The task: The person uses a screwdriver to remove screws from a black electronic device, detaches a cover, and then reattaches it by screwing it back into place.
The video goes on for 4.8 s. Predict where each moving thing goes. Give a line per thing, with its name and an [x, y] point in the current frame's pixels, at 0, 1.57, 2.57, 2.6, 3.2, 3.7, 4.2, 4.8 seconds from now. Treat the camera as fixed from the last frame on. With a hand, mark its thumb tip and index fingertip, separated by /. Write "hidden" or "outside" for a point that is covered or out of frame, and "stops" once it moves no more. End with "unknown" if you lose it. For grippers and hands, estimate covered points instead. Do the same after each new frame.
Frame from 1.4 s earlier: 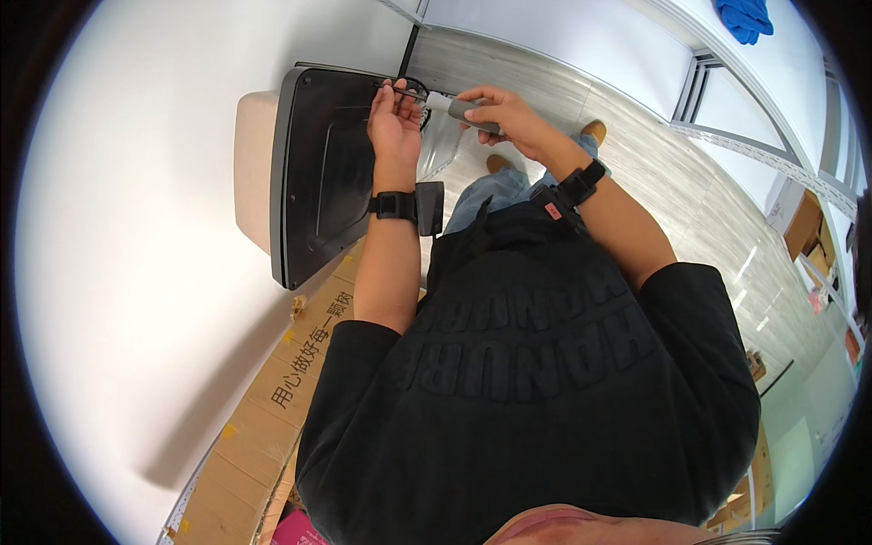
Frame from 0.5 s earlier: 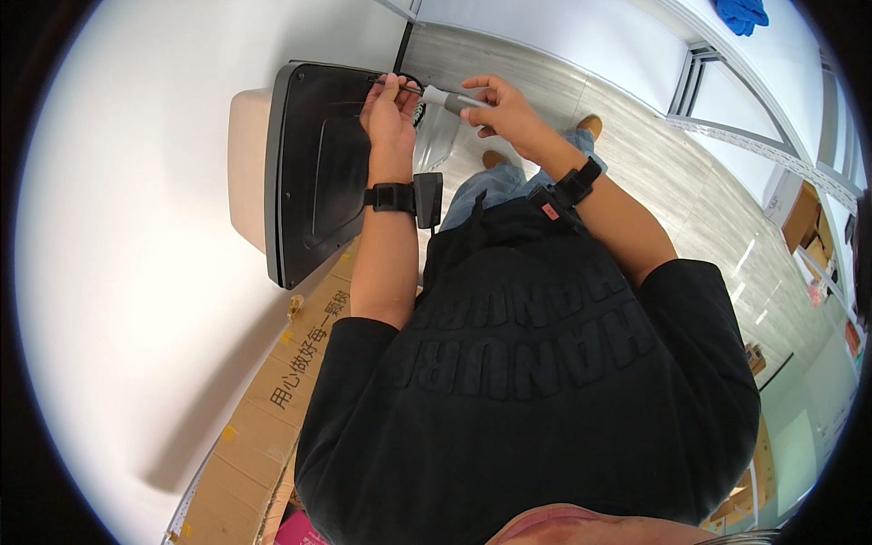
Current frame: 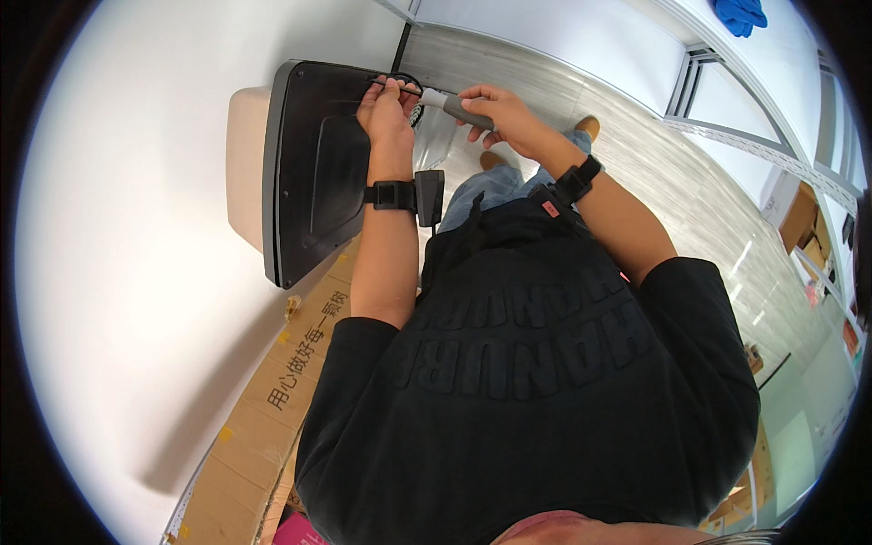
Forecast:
grey and white screwdriver: [436, 98] [439, 100] [443, 99] [443, 99] [458, 102] [473, 103] [666, 82] [700, 47]
small metal screw: [369, 79] [371, 79] [371, 78] [371, 78] [379, 82] [399, 77] outside outside
left hand: [392, 77]/[388, 77] [394, 76]/[394, 79] [391, 78]/[390, 78] [391, 78]/[391, 78] [378, 84]/[390, 75] [390, 78]/[398, 73] outside outside
right hand: [464, 106]/[458, 102] [459, 117]/[458, 100] [464, 104]/[459, 99] [464, 104]/[458, 99] [483, 109]/[475, 105] [499, 109]/[489, 105] [687, 105]/[673, 91] [719, 71]/[705, 59]

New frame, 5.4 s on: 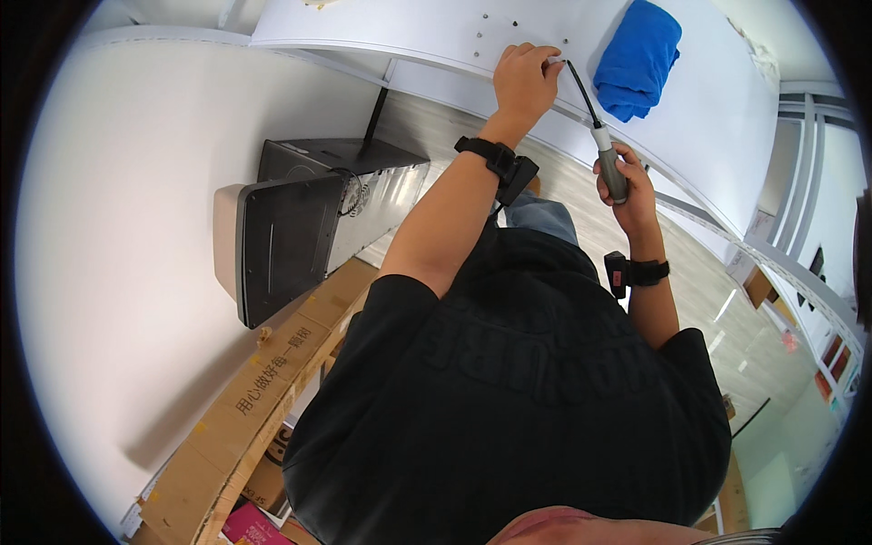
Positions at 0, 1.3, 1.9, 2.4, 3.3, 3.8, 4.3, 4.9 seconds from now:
grey and white screwdriver: [602, 139] [308, 213] [261, 263] [269, 208] [283, 176] [298, 167] [306, 174] [320, 142]
black cover panel: [289, 245] [289, 245] [291, 251] [291, 249] [295, 255] [297, 257] [297, 264] [320, 242]
left hand: [558, 65]/[557, 54] [260, 321]/[255, 321] [263, 308]/[259, 309] [265, 313]/[262, 313] [268, 315]/[265, 314] [272, 314]/[270, 316] [272, 319]/[270, 321] [305, 289]/[298, 281]
right hand: [620, 159]/[608, 143] [314, 231]/[310, 221] [269, 270]/[255, 258] [277, 215]/[263, 203] [290, 187]/[274, 170] [300, 189]/[294, 171] [306, 199]/[303, 180] [317, 167]/[315, 148]

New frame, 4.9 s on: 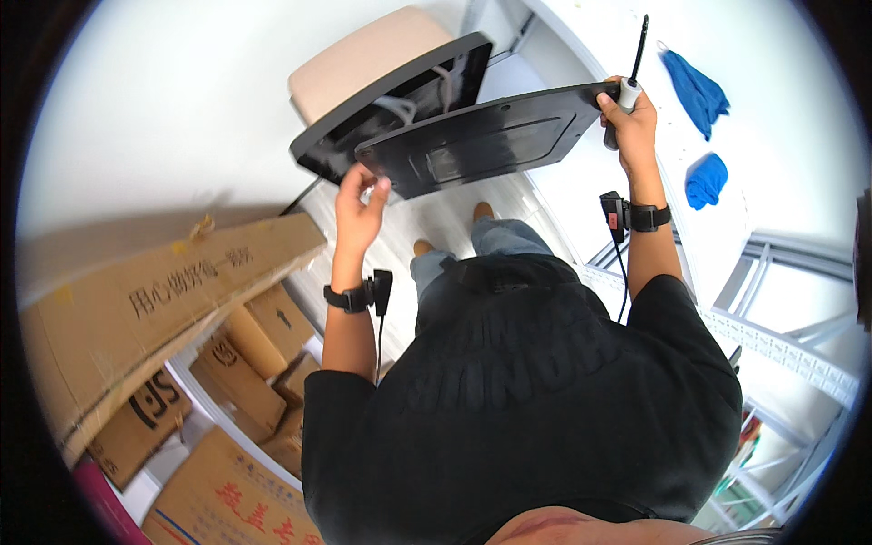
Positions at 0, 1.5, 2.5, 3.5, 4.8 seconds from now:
grey and white screwdriver: [629, 90] [653, 53] [653, 63] [512, 172] [483, 166]
black cover panel: [488, 142] [599, 9] [603, 10] [628, 36] hidden
left hand: [386, 181]/[379, 169] [549, 25]/[528, 13] [555, 38]/[528, 8] [478, 187]/[474, 181] [457, 140]/[456, 133]
right hand: [597, 94]/[603, 85] [642, 63]/[650, 55] [646, 70]/[653, 63] [519, 179]/[512, 171] [494, 190]/[493, 173]

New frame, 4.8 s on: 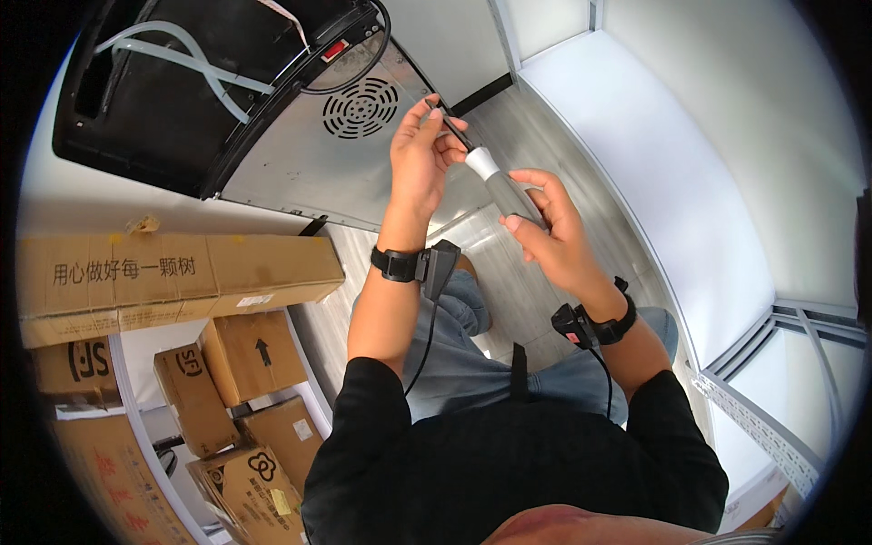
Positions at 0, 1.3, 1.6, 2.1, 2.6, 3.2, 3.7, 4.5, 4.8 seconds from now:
grey and white screwdriver: [482, 162] [456, 124] [457, 124] [455, 120] [455, 114] [445, 131] [453, 134] [447, 138] [456, 136]
left hand: [433, 111]/[441, 101] [416, 71]/[428, 60] [415, 74]/[427, 63] [417, 71]/[427, 61] [423, 70]/[431, 69] [429, 85]/[444, 75] [438, 88]/[442, 79] [438, 90]/[442, 79] [440, 85]/[428, 71]
right hand: [510, 223]/[515, 181] [485, 187]/[492, 141] [486, 188]/[492, 143] [484, 182]/[491, 138] [491, 178]/[477, 136] [470, 169]/[466, 140] [451, 181]/[456, 151] [456, 175]/[452, 161] [451, 189]/[460, 171]

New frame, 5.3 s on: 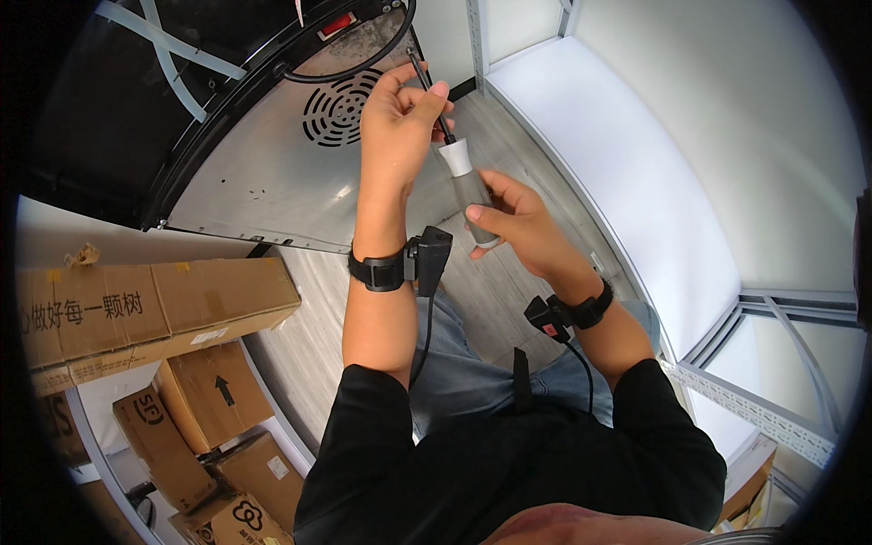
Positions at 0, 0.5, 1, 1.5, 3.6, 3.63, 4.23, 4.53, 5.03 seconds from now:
grey and white screwdriver: [456, 157] [457, 153] [464, 160] [550, 217] [639, 265] [639, 264] [660, 231] [649, 221] [647, 198]
small metal screw: [409, 49] [405, 51] [413, 60] hidden [720, 231] stops
left hand: [444, 86]/[427, 71] [427, 83]/[421, 71] [433, 86]/[423, 71] [525, 127]/[532, 135] [659, 194]/[655, 191] [657, 193]/[653, 192] [638, 160]/[641, 159] [610, 144]/[615, 139] [603, 124]/[608, 117]
right hand: [470, 209]/[463, 178] [473, 211]/[468, 169] [478, 218]/[478, 172] [570, 253]/[560, 221] [639, 275]/[629, 274] [639, 274]/[630, 272] [669, 260]/[654, 243] [665, 261]/[652, 230] [667, 244]/[648, 212]

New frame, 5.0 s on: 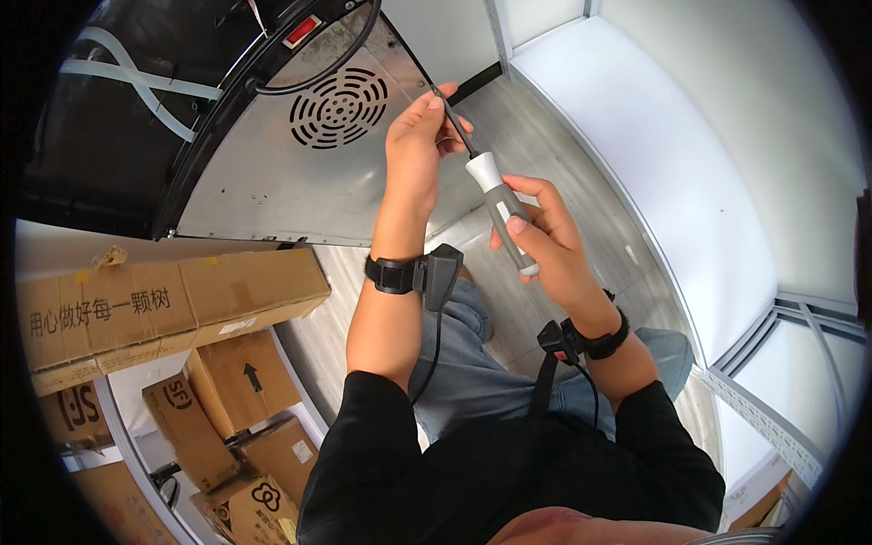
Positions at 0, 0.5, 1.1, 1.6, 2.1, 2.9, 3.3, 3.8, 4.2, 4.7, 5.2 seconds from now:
left hand: [432, 102]/[453, 91] [425, 96]/[444, 84] [424, 95]/[444, 88] [450, 99]/[444, 88] [444, 102]/[444, 89] [442, 100]/[443, 90] [446, 101]/[442, 91] [444, 96]/[443, 90] [442, 97]/[442, 88] [438, 91]/[442, 87] [416, 87]/[439, 85]
right hand: [510, 221]/[503, 185] [508, 209]/[496, 178] [511, 202]/[496, 173] [483, 220]/[502, 171] [497, 202]/[479, 177] [486, 206]/[472, 184] [473, 216]/[476, 183] [477, 222]/[477, 188] [491, 211]/[484, 176] [487, 217]/[492, 175] [495, 212]/[493, 177]

